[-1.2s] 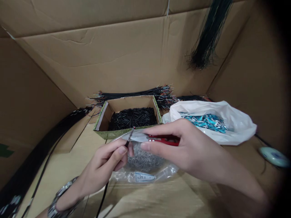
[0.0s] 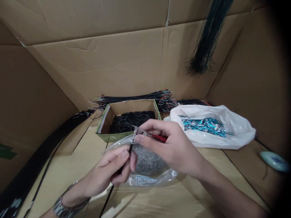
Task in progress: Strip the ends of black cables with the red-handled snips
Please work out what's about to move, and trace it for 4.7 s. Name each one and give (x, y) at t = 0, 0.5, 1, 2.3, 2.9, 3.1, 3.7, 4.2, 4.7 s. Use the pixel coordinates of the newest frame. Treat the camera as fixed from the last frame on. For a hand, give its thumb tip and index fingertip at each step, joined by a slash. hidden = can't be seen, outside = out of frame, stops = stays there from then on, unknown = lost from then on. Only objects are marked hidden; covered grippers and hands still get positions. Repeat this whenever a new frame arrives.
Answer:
red-handled snips: (153, 136) (151, 136) (148, 139) (149, 138) (149, 142) (148, 141) (146, 137) (205, 115) (175, 137)
left hand: (129, 149)/(132, 170) (128, 149)/(132, 149) (128, 151)/(133, 153) (128, 149)/(135, 163) (128, 153)/(129, 155) (125, 150)/(127, 159) (128, 152)/(127, 159) (130, 146)/(136, 151) (130, 149)/(135, 167)
right hand: (133, 139)/(135, 140) (136, 138)/(136, 139) (132, 146)/(133, 143) (131, 146)/(135, 148) (132, 147)/(133, 146) (131, 147)/(132, 147) (129, 148)/(132, 148) (197, 116)/(194, 120) (153, 141)/(145, 128)

